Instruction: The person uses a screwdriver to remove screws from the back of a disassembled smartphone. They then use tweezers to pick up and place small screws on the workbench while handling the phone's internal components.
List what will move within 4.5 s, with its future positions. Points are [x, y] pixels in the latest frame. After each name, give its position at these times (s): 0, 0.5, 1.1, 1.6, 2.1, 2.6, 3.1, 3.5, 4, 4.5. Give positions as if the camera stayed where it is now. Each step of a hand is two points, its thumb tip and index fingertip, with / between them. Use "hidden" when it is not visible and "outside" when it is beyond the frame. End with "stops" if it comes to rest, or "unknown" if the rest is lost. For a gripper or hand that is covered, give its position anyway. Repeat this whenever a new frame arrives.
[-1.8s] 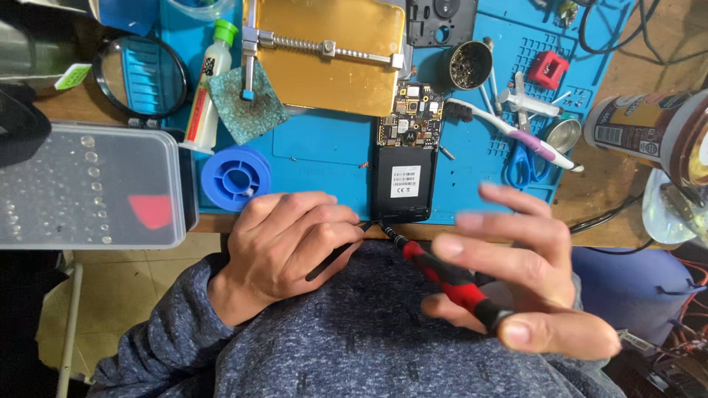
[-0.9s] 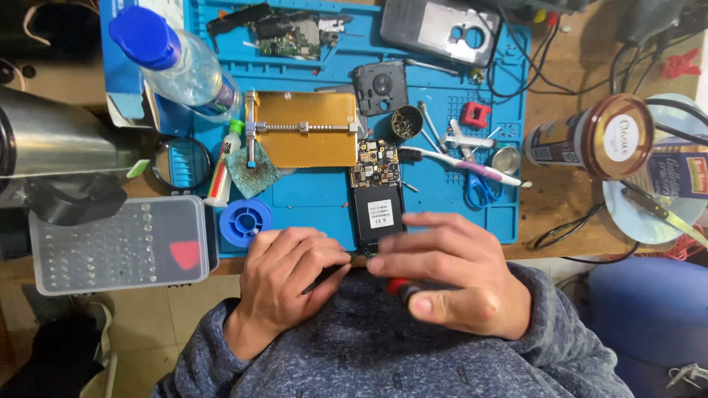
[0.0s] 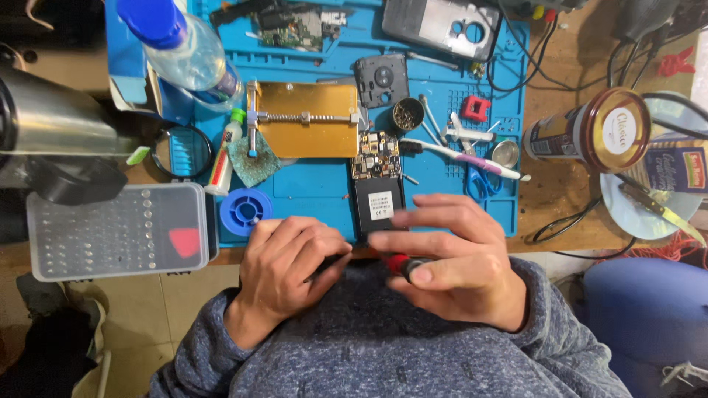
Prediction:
red and black screwdriver: [396, 262] [410, 245] [403, 268] [405, 254] [393, 258] [398, 256] [416, 252] [411, 251] [378, 275] [384, 276]
right hand: [394, 282]/[412, 280] [414, 263]/[446, 252] [416, 272]/[434, 286] [409, 278]/[450, 275] [406, 280]/[417, 277] [400, 277]/[426, 266] [437, 271]/[467, 263] [427, 269]/[452, 260] [395, 296]/[391, 308] [404, 297]/[376, 251]

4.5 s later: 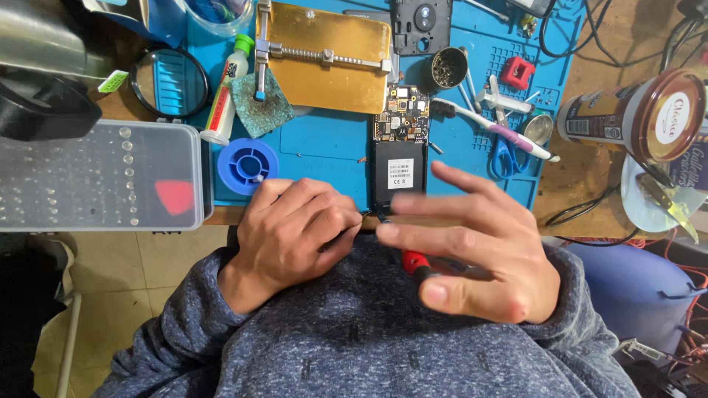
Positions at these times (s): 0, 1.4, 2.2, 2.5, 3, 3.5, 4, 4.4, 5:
red and black screwdriver: [409, 256] [434, 236] [425, 248] [439, 256] [426, 245] [443, 224] [609, 202] [608, 195] [612, 192]
black curved tweezers: [334, 239] [332, 241] [336, 236] [334, 238] [335, 235] [336, 237] [339, 237] [417, 203] [444, 181]
left hand: [359, 220]/[350, 221] [362, 218]/[353, 219] [362, 221]/[355, 221] [365, 223]/[357, 221] [365, 224]/[357, 220] [364, 222]/[359, 219] [367, 219]/[362, 220] [442, 190]/[440, 186] [464, 172]/[460, 170]
right hand: [431, 282]/[401, 228] [437, 259]/[485, 257] [408, 257]/[468, 282] [421, 281]/[466, 284] [427, 254]/[432, 239] [429, 246]/[481, 244] [646, 225]/[646, 204] [647, 206]/[640, 189] [649, 201]/[639, 188]

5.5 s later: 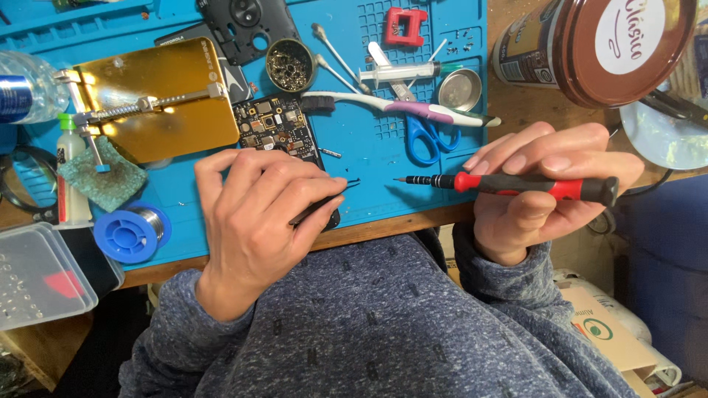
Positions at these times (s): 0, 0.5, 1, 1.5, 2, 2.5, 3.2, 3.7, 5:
red and black screwdriver: [511, 185] [518, 186] [519, 186] [516, 185] [518, 184] [518, 184] [517, 203] [490, 240] [458, 238]
black curved tweezers: [321, 202] [319, 200] [312, 199] [298, 193] [301, 187] [303, 182] [227, 215] [205, 229] [217, 227]
left hand: [346, 186]/[342, 188] [342, 179]/[338, 186] [333, 177]/[329, 184] [319, 170]/[318, 177] [327, 165]/[324, 173] [332, 163]/[325, 169] [264, 218]/[270, 214] [241, 227]/[255, 223] [251, 216]/[262, 218]
right hand: [549, 200]/[553, 167] [556, 200]/[553, 169] [564, 202]/[543, 168] [553, 198]/[544, 166] [552, 197]/[548, 166] [552, 196]/[548, 167] [562, 221]/[581, 183] [525, 289]/[565, 226] [488, 279]/[515, 225]

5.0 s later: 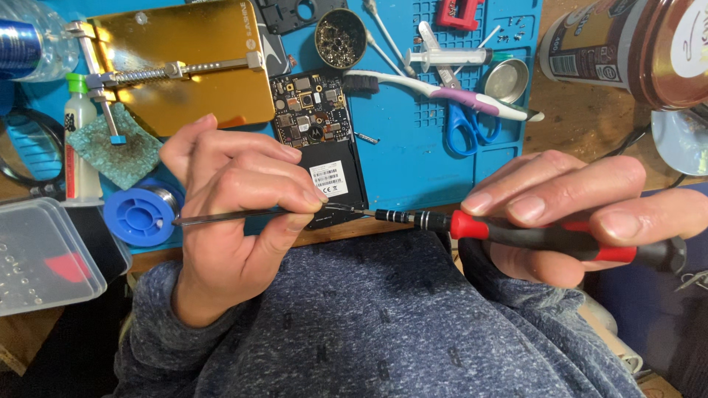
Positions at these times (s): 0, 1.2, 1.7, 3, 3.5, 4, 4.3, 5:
red and black screwdriver: [525, 235] [506, 224] [510, 215] [517, 200] [514, 204] [510, 205] [501, 209] [498, 210]
black curved tweezers: [263, 212] [281, 215] [281, 213] [255, 208] [297, 212] [304, 213] stops
left hand: [303, 202]/[309, 205] [314, 195]/[320, 201] [318, 190]/[318, 193] [301, 195]/[304, 187] [353, 236]/[349, 195] [353, 221]/[349, 202] [353, 213]/[348, 200] [354, 205]/[349, 197]
right hand: [550, 278]/[607, 226] [518, 268]/[565, 212] [519, 254]/[551, 201] [564, 224]/[583, 180] [584, 221]/[581, 177] [594, 224]/[583, 181] [581, 230]/[577, 186] [588, 227]/[575, 191]

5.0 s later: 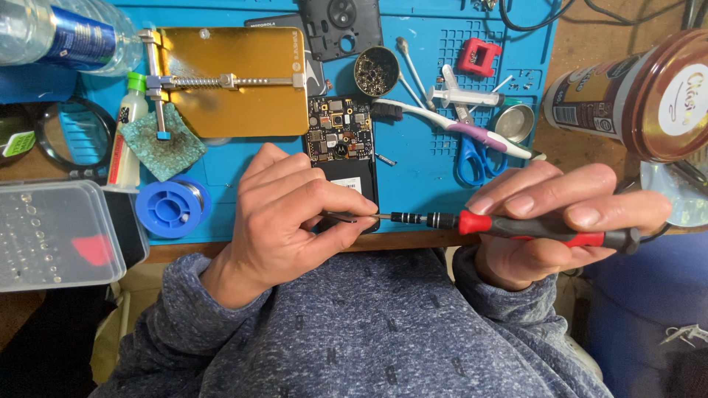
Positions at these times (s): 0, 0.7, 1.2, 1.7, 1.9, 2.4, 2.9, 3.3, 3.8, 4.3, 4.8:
red and black screwdriver: [509, 227] [509, 228] [504, 223] [505, 223] [500, 218] [495, 212] [477, 260] [416, 260] [404, 265] [349, 292] [354, 289]
black curved tweezers: [333, 214] [340, 215] [338, 216] [331, 207] [297, 210] [273, 267] [261, 266] [257, 264] [255, 258] [245, 264] [231, 266]
left hand: [376, 213]/[371, 206] [370, 204]/[371, 210] [370, 205]/[369, 210] [358, 216]/[353, 194] [303, 213]/[311, 202] [307, 265]/[299, 258] [298, 270]/[270, 268] [307, 261]/[279, 267] [302, 257]/[285, 262] [305, 255]/[281, 260] [295, 254]/[276, 255]
right hand: [590, 245]/[578, 215] [585, 240]/[576, 215] [562, 248]/[570, 211] [570, 243]/[565, 208] [527, 237]/[604, 191] [536, 239]/[623, 202] [514, 287]/[567, 269] [434, 289]/[483, 305] [409, 282]/[457, 311] [367, 319]/[389, 339] [362, 307]/[372, 353]

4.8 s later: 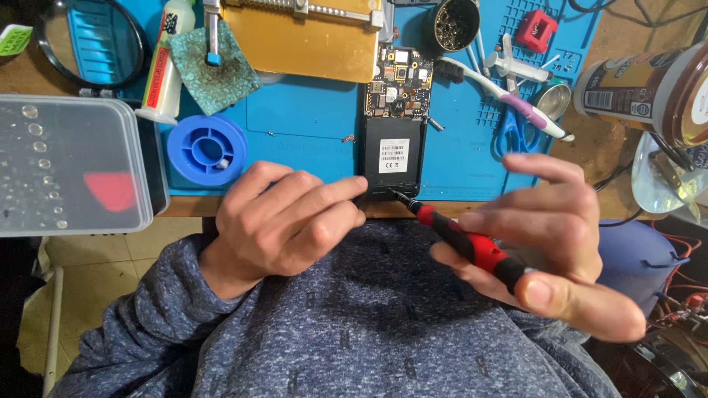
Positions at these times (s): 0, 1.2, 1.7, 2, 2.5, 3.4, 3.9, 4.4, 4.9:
black curved tweezers: [358, 201] [312, 137] [312, 155] stops
left hand: [366, 207]/[349, 206] [366, 185]/[353, 178] [462, 239]/[466, 212] [451, 241]/[452, 198] [392, 215]/[390, 198] [342, 225]/[363, 224] [340, 221]/[363, 221] [349, 218]/[364, 220] [349, 220]/[359, 218]
right hand: [442, 262]/[532, 290] [465, 253]/[534, 265] [507, 279]/[532, 267] [500, 269]/[520, 269] [451, 252]/[478, 240] [460, 248]/[546, 259] [455, 259]/[545, 267] [454, 253]/[532, 270] [455, 256]/[444, 222]

